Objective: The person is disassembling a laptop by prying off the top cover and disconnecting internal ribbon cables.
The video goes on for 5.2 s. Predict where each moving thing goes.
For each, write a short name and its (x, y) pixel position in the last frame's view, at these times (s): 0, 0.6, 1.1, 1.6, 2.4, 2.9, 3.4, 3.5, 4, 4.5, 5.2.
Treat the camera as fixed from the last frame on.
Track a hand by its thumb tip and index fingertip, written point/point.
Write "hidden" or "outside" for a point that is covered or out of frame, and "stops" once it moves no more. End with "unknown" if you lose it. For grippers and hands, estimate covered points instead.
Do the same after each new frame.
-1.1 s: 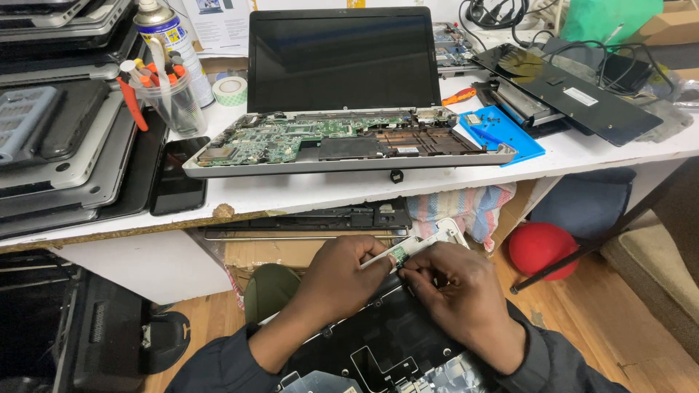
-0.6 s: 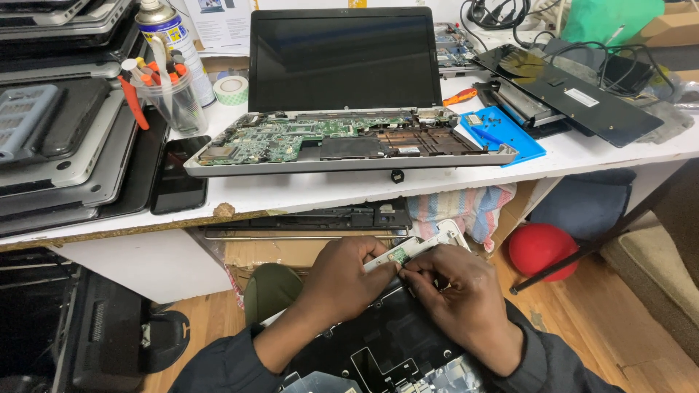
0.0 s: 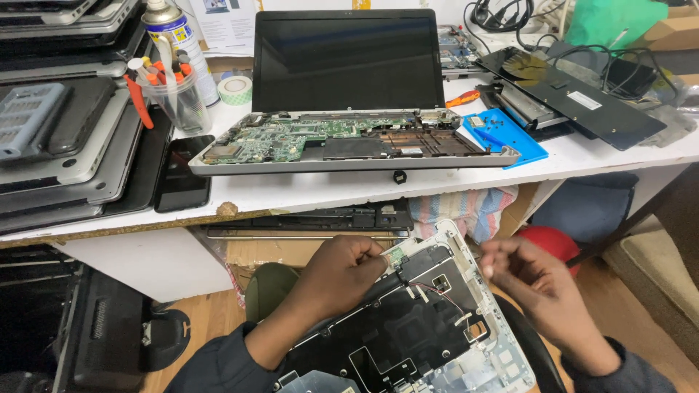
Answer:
silver laptop top cover with black keyboard backing: (388, 341) (389, 337) (388, 325) (404, 311) (381, 92) (390, 42) outside outside (413, 54) (359, 111) (359, 131)
left hand: (383, 260)/(376, 280) (387, 272)/(388, 272) (396, 266)/(391, 271) (330, 292)/(309, 222) (240, 89)/(231, 85) (245, 57)/(221, 20) (273, 34)/(262, 23) (271, 32)/(262, 20) (259, 61)/(259, 48) (233, 104)/(224, 114) (245, 131)/(231, 126)
right hand: (487, 273)/(481, 252) (470, 306)/(461, 279) (478, 313)/(461, 310) (538, 315)/(508, 285) (500, 75)/(490, 81) (552, 14)/outside outside outside (607, 44)/(587, 2) (481, 112)/(468, 86) (466, 134)/(453, 114)

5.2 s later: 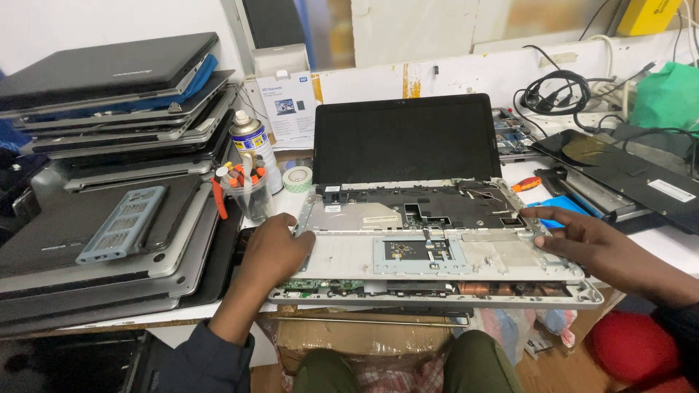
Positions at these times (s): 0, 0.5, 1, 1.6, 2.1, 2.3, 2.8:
silver laptop top cover with black keyboard backing: (418, 233) (417, 244) (415, 252) (417, 243) stops
open laptop with exposed motherboard: (410, 188) (414, 183) (408, 186) (405, 170) (405, 176) stops
left hand: (308, 234)/(295, 223) (315, 255)/(295, 235) (394, 351)/(379, 273) (380, 333)/(386, 271) (383, 321)/(381, 263) (384, 318)/(380, 264) (386, 328)/(373, 272)
right hand: (535, 239)/(517, 215) (532, 255)/(513, 220) (499, 104)/(500, 119) (508, 65)/(493, 72) (514, 68)/(492, 68) (510, 78)/(500, 87) (517, 91)/(517, 104)

